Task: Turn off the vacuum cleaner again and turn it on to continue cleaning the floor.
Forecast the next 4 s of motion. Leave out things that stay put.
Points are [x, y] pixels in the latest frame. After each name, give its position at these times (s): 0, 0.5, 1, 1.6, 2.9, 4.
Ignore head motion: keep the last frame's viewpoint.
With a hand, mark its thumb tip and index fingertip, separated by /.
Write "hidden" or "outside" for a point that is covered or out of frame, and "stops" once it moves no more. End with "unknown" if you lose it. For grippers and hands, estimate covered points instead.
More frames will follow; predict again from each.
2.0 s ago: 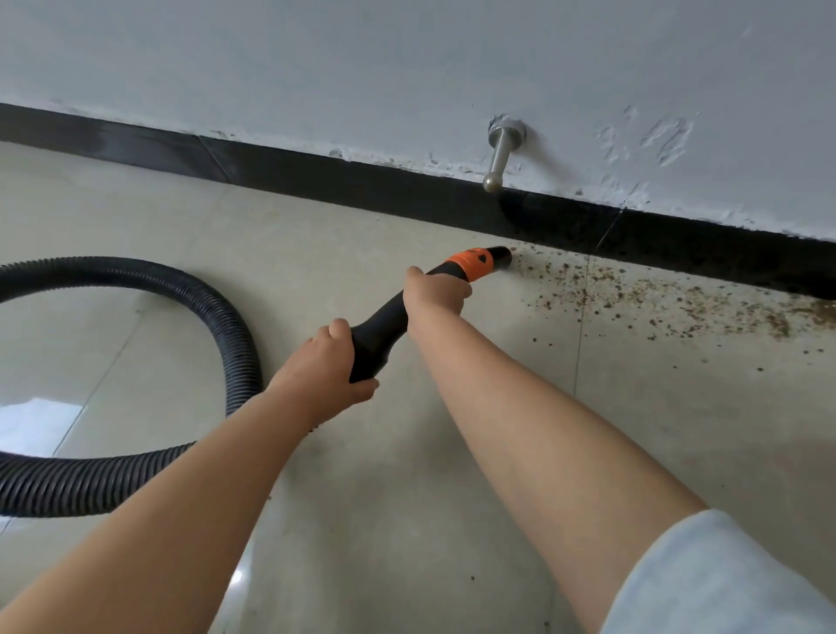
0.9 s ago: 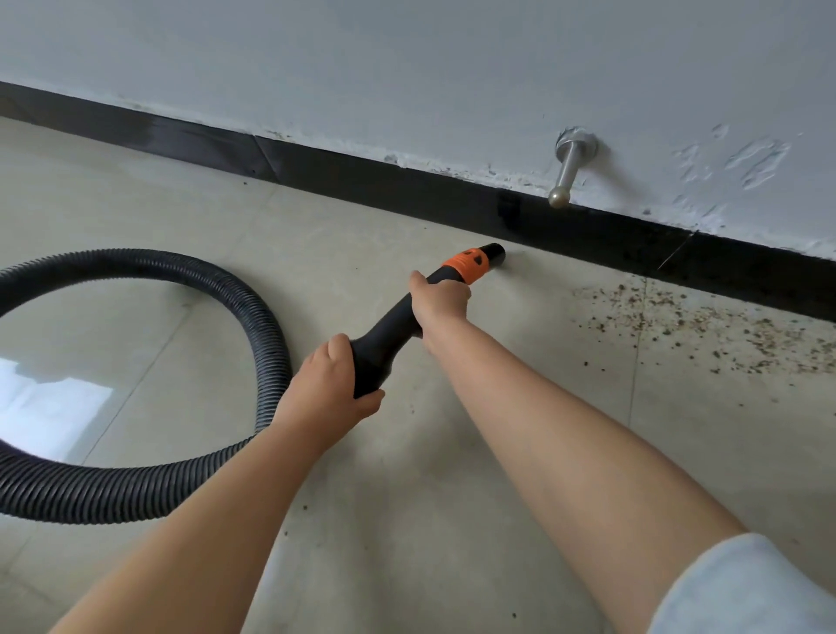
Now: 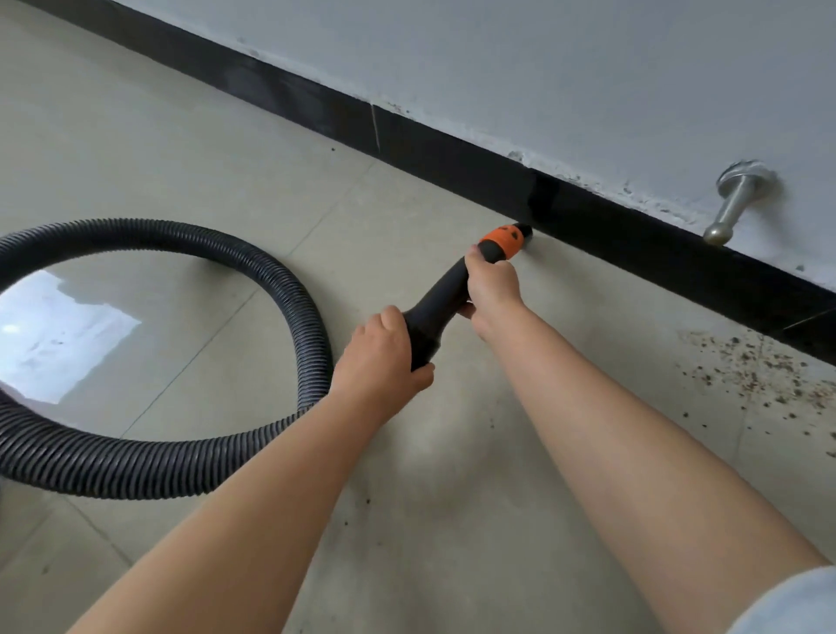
black vacuum hose with orange-collared handle: [447, 294] [321, 273] [239, 211] [290, 239] [553, 369] [777, 445]
left hand: [429, 353]/[398, 325] [308, 330]/[278, 310] [235, 257]/[202, 245] [277, 293]/[256, 270] [489, 433]/[484, 378] [699, 495]/[694, 443]
right hand: [470, 248]/[478, 265] [325, 242]/[357, 248] [235, 177]/[266, 188] [294, 207]/[329, 217] [568, 343]/[574, 353] [807, 413]/[802, 425]

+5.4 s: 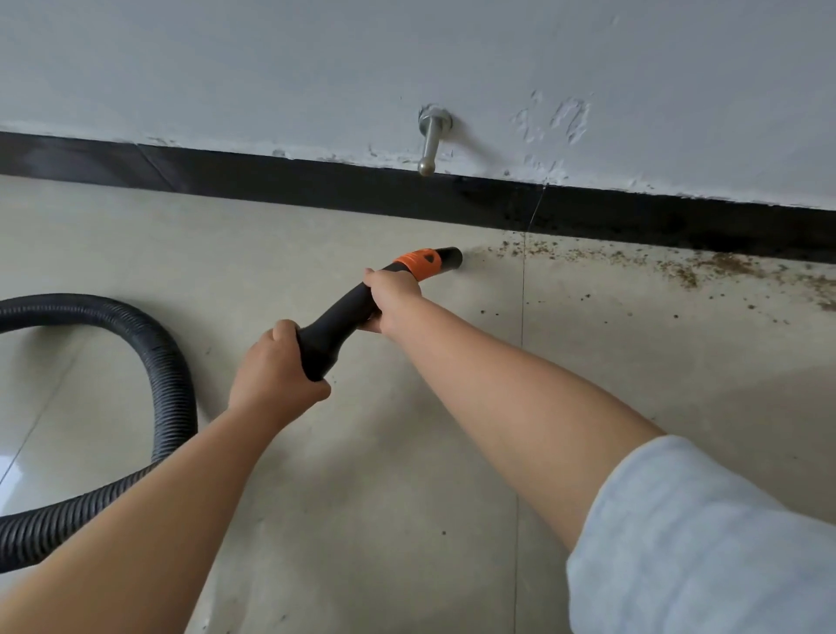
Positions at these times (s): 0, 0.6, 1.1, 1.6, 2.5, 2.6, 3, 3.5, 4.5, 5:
black vacuum hose with orange-collared handle: [354, 306] [452, 290] [556, 281] [530, 266] [360, 287] [379, 283] [472, 272] [567, 279] [446, 271] [571, 274]
left hand: [317, 382]/[297, 345] [412, 354]/[395, 316] [509, 335]/[498, 300] [499, 334]/[480, 293] [324, 360]/[301, 321] [342, 352]/[321, 313] [433, 331]/[417, 295] [521, 335]/[509, 298] [404, 337]/[386, 300] [528, 322]/[516, 288]
right hand: [357, 276]/[377, 285] [459, 260]/[471, 270] [566, 256]/[570, 269] [545, 234]/[550, 249] [366, 261]/[378, 270] [385, 256]/[397, 265] [482, 247]/[488, 258] [575, 252]/[579, 262] [458, 250]/[460, 253] [583, 250]/[585, 260]

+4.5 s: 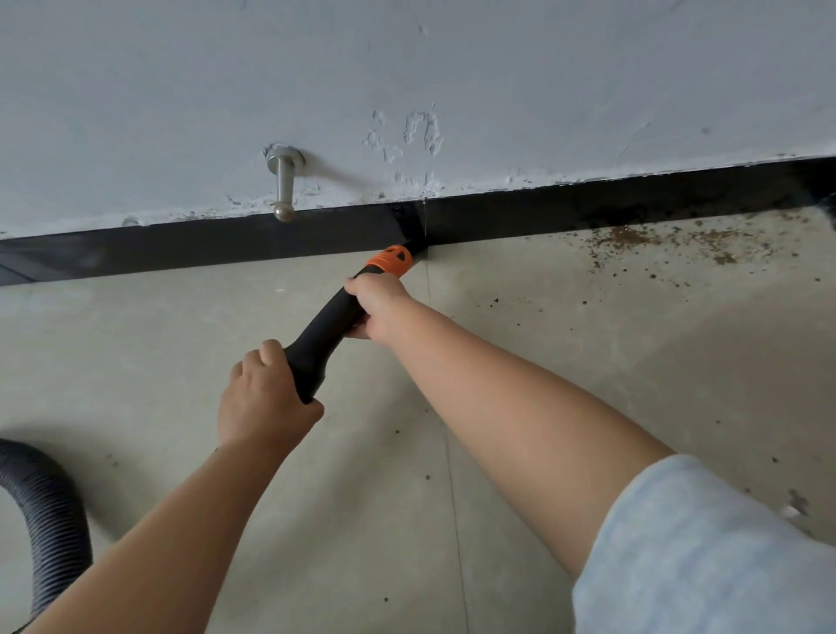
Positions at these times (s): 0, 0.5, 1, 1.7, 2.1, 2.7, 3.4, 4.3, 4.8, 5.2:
black vacuum hose with orange-collared handle: [337, 316] [469, 289] [550, 271] [669, 246] [722, 235] [764, 232] [800, 267] [778, 251] [556, 254] [354, 311]
left hand: [303, 400]/[276, 365] [433, 351]/[413, 318] [517, 329]/[497, 293] [632, 302]/[612, 263] [683, 286]/[667, 248] [728, 286]/[712, 249] [760, 318]/[745, 271] [732, 314]/[715, 265] [524, 317]/[510, 277] [309, 383]/[297, 341]
right hand: [343, 291]/[353, 291] [475, 261]/[485, 267] [564, 244]/[567, 252] [687, 219]/[683, 233] [747, 208]/[739, 221] [783, 198]/[777, 218] [825, 238]/[815, 252] [800, 221]/[781, 238] [579, 219]/[579, 229] [368, 282]/[385, 292]

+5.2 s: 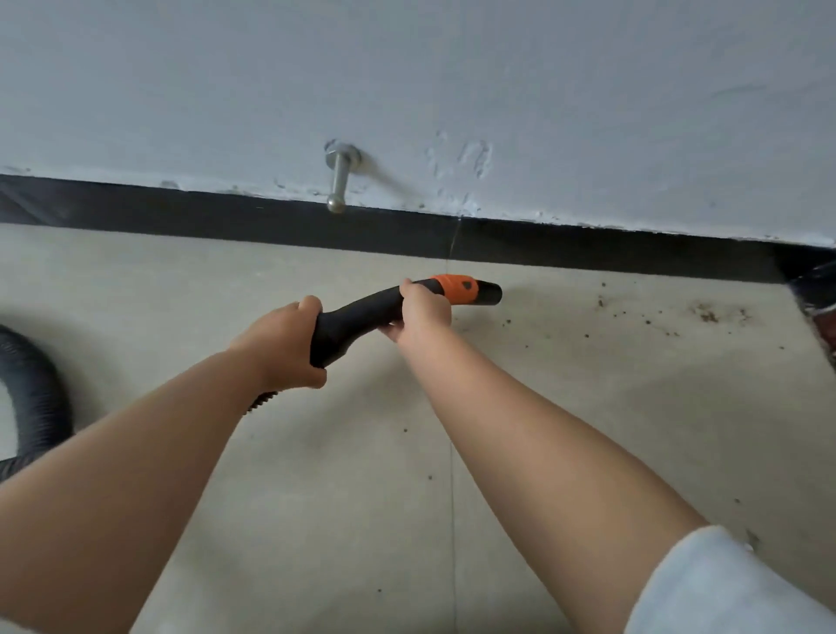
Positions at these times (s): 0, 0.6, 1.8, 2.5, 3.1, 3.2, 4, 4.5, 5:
black vacuum hose with orange-collared handle: [375, 310] [234, 368] [405, 333] [431, 345] [445, 306] [454, 311] [510, 327] [488, 305] [530, 296]
left hand: [323, 372]/[316, 330] [162, 435]/[164, 389] [345, 377]/[343, 343] [377, 394]/[373, 358] [405, 364]/[394, 329] [406, 370]/[398, 331] [467, 381]/[460, 342] [452, 361]/[443, 323] [496, 351]/[488, 310]
right hand: [393, 285]/[403, 296] [248, 342]/[275, 354] [422, 316]/[431, 324] [454, 321]/[459, 330] [461, 281]/[466, 288] [471, 288]/[478, 298] [534, 302]/[534, 317] [517, 279]/[519, 296] [553, 272]/[552, 287]

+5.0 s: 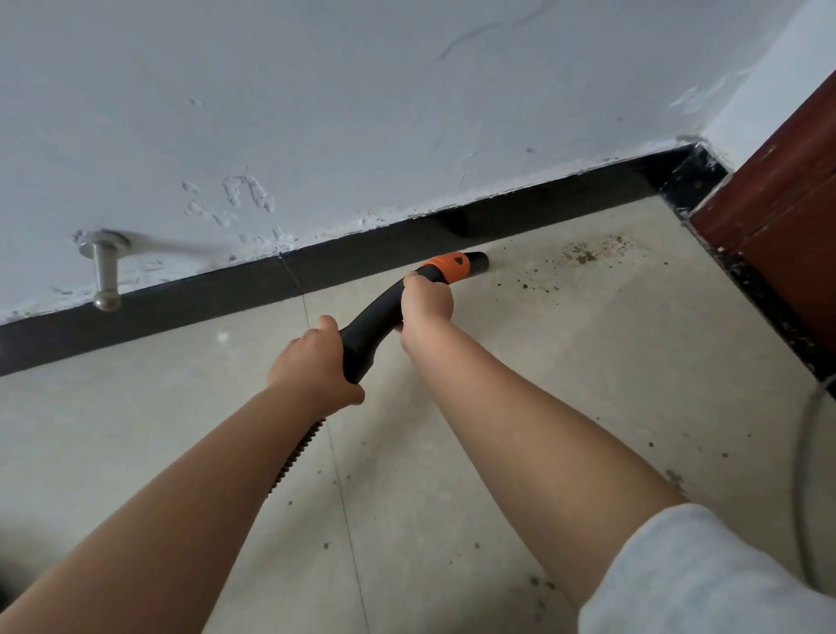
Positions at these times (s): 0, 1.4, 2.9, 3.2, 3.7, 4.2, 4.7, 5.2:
black vacuum hose with orange-collared handle: [383, 312] [397, 341] [404, 325] [412, 320] [523, 290] [583, 272] [555, 276] [447, 306]
left hand: [357, 387]/[333, 347] [370, 407]/[349, 374] [375, 399]/[354, 365] [378, 391]/[357, 353] [493, 362]/[472, 323] [560, 339]/[540, 296] [526, 341]/[508, 300] [404, 377]/[389, 333]
right hand: [402, 278]/[415, 289] [417, 305]/[431, 313] [420, 295]/[427, 302] [429, 287]/[439, 298] [534, 263]/[534, 272] [599, 243]/[597, 259] [577, 249]/[574, 262] [465, 279]/[478, 289]

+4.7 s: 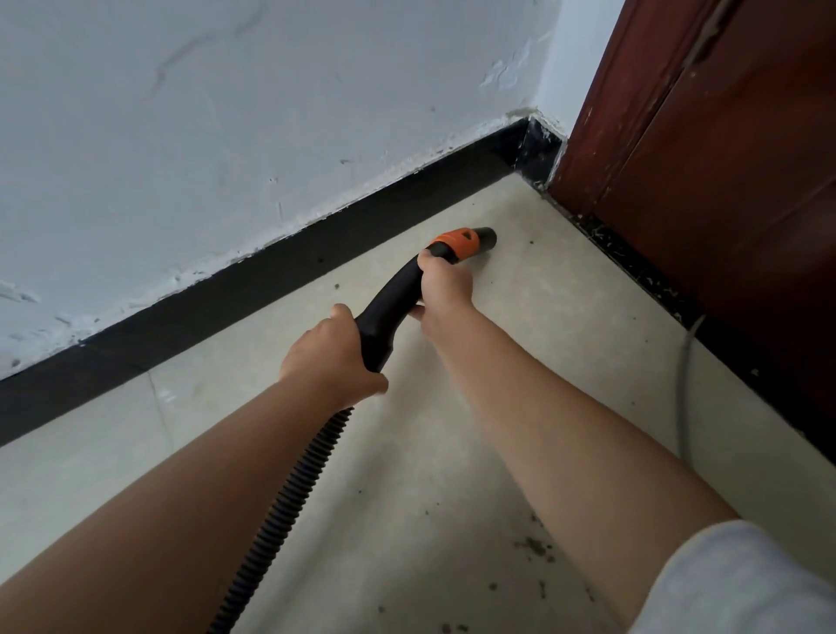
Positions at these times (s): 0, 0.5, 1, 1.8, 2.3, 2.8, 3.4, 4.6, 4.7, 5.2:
black vacuum hose with orange-collared handle: [398, 294] [283, 360] [333, 372] [469, 294] [314, 329] [419, 255] [375, 267] [303, 369] [326, 364] [364, 342]
left hand: [379, 376]/[347, 337] [249, 456]/[220, 410] [304, 463]/[269, 424] [451, 370]/[423, 331] [303, 411]/[264, 386] [407, 327]/[374, 290] [365, 338]/[331, 305] [260, 463]/[240, 416] [286, 458]/[261, 414] [340, 436]/[306, 393]
right hand: [417, 259]/[426, 269] [293, 326]/[323, 327] [348, 337]/[362, 338] [475, 259]/[483, 272] [326, 289]/[341, 297] [430, 220]/[436, 235] [389, 228]/[395, 241] [317, 338]/[341, 338] [342, 335]/[362, 334] [375, 302]/[390, 309]

